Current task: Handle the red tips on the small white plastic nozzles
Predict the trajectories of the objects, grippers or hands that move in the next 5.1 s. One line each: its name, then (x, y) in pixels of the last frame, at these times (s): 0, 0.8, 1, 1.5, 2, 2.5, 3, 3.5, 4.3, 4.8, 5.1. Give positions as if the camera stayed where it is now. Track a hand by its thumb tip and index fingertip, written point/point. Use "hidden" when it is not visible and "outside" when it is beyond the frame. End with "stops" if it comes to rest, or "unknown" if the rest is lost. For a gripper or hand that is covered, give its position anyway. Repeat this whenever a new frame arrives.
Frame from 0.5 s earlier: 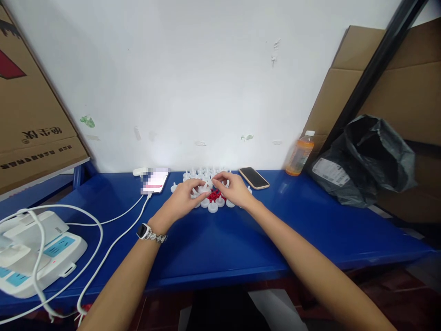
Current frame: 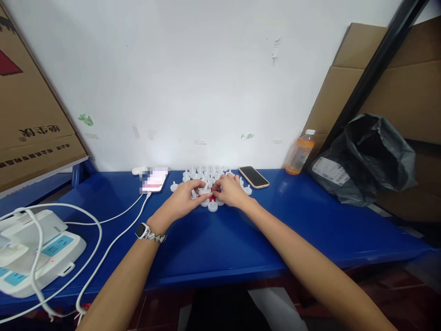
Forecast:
white plastic nozzle: (205, 190) (205, 186) (205, 186) (206, 184) (200, 199) (201, 215) stops
small red tip: (213, 195) (213, 177) (209, 178) (210, 179) (207, 200) (205, 209) (200, 209) stops
left hand: (211, 194)/(208, 191) (210, 189)/(208, 188) (211, 189)/(209, 191) (211, 186)/(210, 190) (209, 202)/(211, 203) (208, 212)/(206, 212) (206, 190)/(204, 179) (205, 191)/(203, 185) (207, 191)/(205, 188) stops
right hand: (213, 191)/(214, 193) (212, 176)/(216, 179) (210, 177)/(214, 181) (212, 176)/(211, 185) (212, 183)/(211, 185) (208, 186)/(207, 188) (206, 181)/(207, 181) (209, 194)/(210, 193) (207, 179)/(212, 180) (204, 180)/(210, 182) (206, 177)/(210, 185)

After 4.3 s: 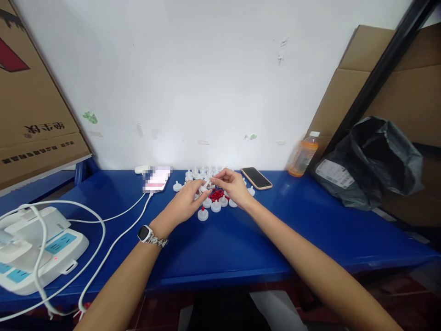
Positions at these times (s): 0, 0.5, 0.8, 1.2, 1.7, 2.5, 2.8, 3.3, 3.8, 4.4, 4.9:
white plastic nozzle: (205, 188) (206, 188) (206, 187) (205, 185) (194, 193) (194, 212) stops
small red tip: (212, 180) (209, 181) (210, 180) (210, 180) (204, 192) (196, 206) stops
white plastic nozzle: hidden hidden hidden hidden hidden hidden hidden (200, 196) (202, 190) stops
left hand: (211, 191)/(209, 188) (212, 191)/(211, 188) (211, 191)/(211, 188) (209, 185)/(211, 186) (205, 192)/(206, 195) (200, 210)/(198, 210) (200, 197)/(198, 195) (201, 192)/(200, 193) (204, 186)/(203, 187) (207, 184)/(207, 188) (212, 191)/(210, 189)
right hand: (211, 179)/(216, 180) (209, 180)/(214, 183) (210, 177)/(214, 185) (213, 173)/(212, 182) (218, 172)/(214, 185) (218, 176)/(218, 187) (217, 177)/(218, 188) (216, 184)/(218, 188) (213, 186)/(217, 188) (222, 185)/(222, 188) (219, 189)/(220, 193)

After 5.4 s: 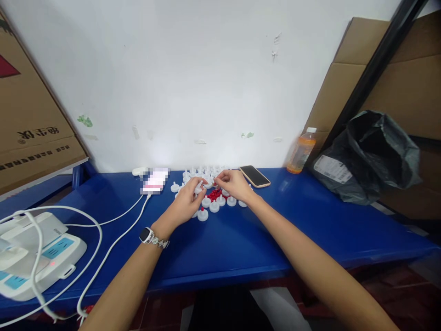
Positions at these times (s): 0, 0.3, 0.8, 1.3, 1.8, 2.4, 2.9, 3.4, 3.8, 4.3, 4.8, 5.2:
white plastic nozzle: (201, 187) (201, 187) (202, 186) (202, 187) (203, 187) (204, 188) (187, 188) (187, 202) (189, 202) hidden hidden hidden
small red tip: (214, 178) (215, 176) (215, 173) (208, 179) (207, 180) (209, 181) (194, 183) (188, 198) (189, 197) hidden hidden hidden
small red tip: hidden hidden hidden hidden hidden hidden hidden hidden hidden hidden (203, 195) (205, 177)
left hand: (206, 189)/(208, 184) (207, 189)/(209, 183) (209, 189)/(208, 183) (210, 189)/(210, 185) (211, 190)/(209, 180) (211, 189)/(211, 178) (197, 184)/(197, 183) (194, 201)/(191, 202) (194, 198)/(191, 200) (199, 194)/(198, 186) (199, 196)/(198, 189) (202, 193)/(202, 186)
right hand: (215, 180)/(217, 183) (214, 176)/(218, 179) (214, 172)/(215, 177) (209, 177)/(211, 177) (209, 175)/(208, 181) (211, 174)/(213, 188) (216, 171)/(212, 183) (203, 187)/(203, 188) (197, 186)/(198, 189) (200, 180)/(200, 186) (206, 192)/(206, 195) (204, 178)/(207, 179)

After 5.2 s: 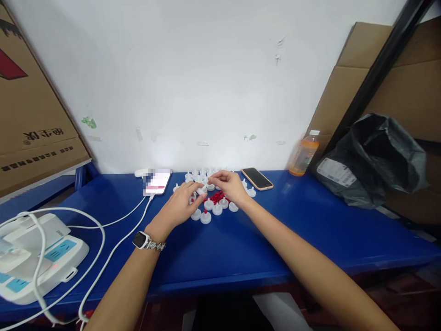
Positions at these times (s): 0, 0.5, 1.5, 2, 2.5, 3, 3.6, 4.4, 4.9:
white plastic nozzle: (202, 190) (203, 186) (193, 193) (198, 205) stops
small red tip: (209, 179) (207, 180) (199, 188) (200, 200) hidden hidden hidden hidden hidden
white plastic nozzle: (209, 205) (209, 205) (209, 205) (209, 205) (209, 205) (202, 192) (204, 193) (205, 188) (205, 185)
small red tip: hidden hidden hidden hidden hidden hidden (212, 198) (210, 182) (208, 176)
left hand: (206, 195)/(206, 189) (206, 191)/(206, 187) (201, 190)/(202, 191) (202, 201)/(203, 202) (203, 204)/(203, 202) (207, 197)/(207, 190) (208, 197)/(206, 190) (208, 192)/(208, 187) (208, 188)/(210, 183)
right hand: (208, 180)/(211, 181) (209, 175)/(210, 184) (207, 186)/(207, 190) (209, 186)/(208, 189) (210, 200)/(208, 202) (209, 185)/(208, 187) (213, 197)/(215, 199) (209, 181)/(212, 183) (208, 175)/(215, 182)

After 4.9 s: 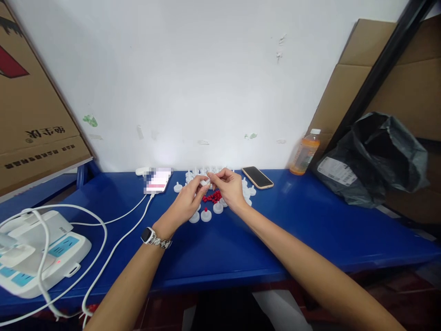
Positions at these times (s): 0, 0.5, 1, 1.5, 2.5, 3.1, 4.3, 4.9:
white plastic nozzle: (205, 183) (199, 182) (191, 188) (190, 188) hidden hidden hidden hidden
white plastic nozzle: hidden hidden hidden (199, 190) (199, 189) (200, 184) (184, 185) (184, 189)
small red tip: hidden hidden hidden hidden (207, 194) (209, 181) (187, 180) hidden
left hand: (209, 186)/(210, 181) (206, 183)/(205, 174) (199, 184)/(200, 185) (198, 185)/(198, 186) (204, 191)/(203, 186) (204, 188)/(203, 183) (188, 182)/(190, 182) (187, 185)/(190, 185)
right hand: (208, 173)/(215, 180) (212, 172)/(218, 176) (210, 186)/(208, 187) (206, 185)/(207, 184) (209, 194)/(212, 196) (209, 182)/(210, 184) (204, 181)/(204, 183) (191, 190)/(193, 188)

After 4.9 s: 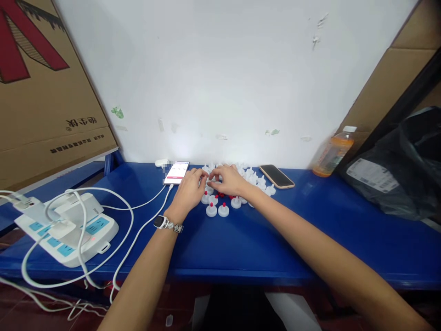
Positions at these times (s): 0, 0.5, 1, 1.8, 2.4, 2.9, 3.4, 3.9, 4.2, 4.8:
white plastic nozzle: hidden (214, 182) (214, 180) (219, 177) (218, 174) (200, 189) hidden hidden hidden hidden
small red tip: hidden hidden (221, 192) (224, 171) (222, 168) (201, 183) hidden hidden hidden hidden
small red tip: hidden hidden hidden hidden hidden hidden hidden (221, 190) (227, 175) (229, 174)
left hand: (206, 178)/(209, 178) (219, 184)/(217, 179) (219, 178)/(219, 180) (225, 182)/(222, 174) (222, 177)/(221, 165) (203, 182)/(200, 183) (211, 176)/(211, 177) (220, 176)/(221, 180) (224, 183)/(224, 180) (228, 187)/(226, 187)
right hand: (210, 183)/(211, 181) (223, 175)/(221, 178) (223, 193)/(224, 195) (226, 169)/(229, 175) (223, 168)/(229, 171) (215, 182)/(214, 183) (223, 188)/(223, 187) (223, 187)/(224, 189) (227, 174)/(228, 176) (229, 173)/(233, 175)

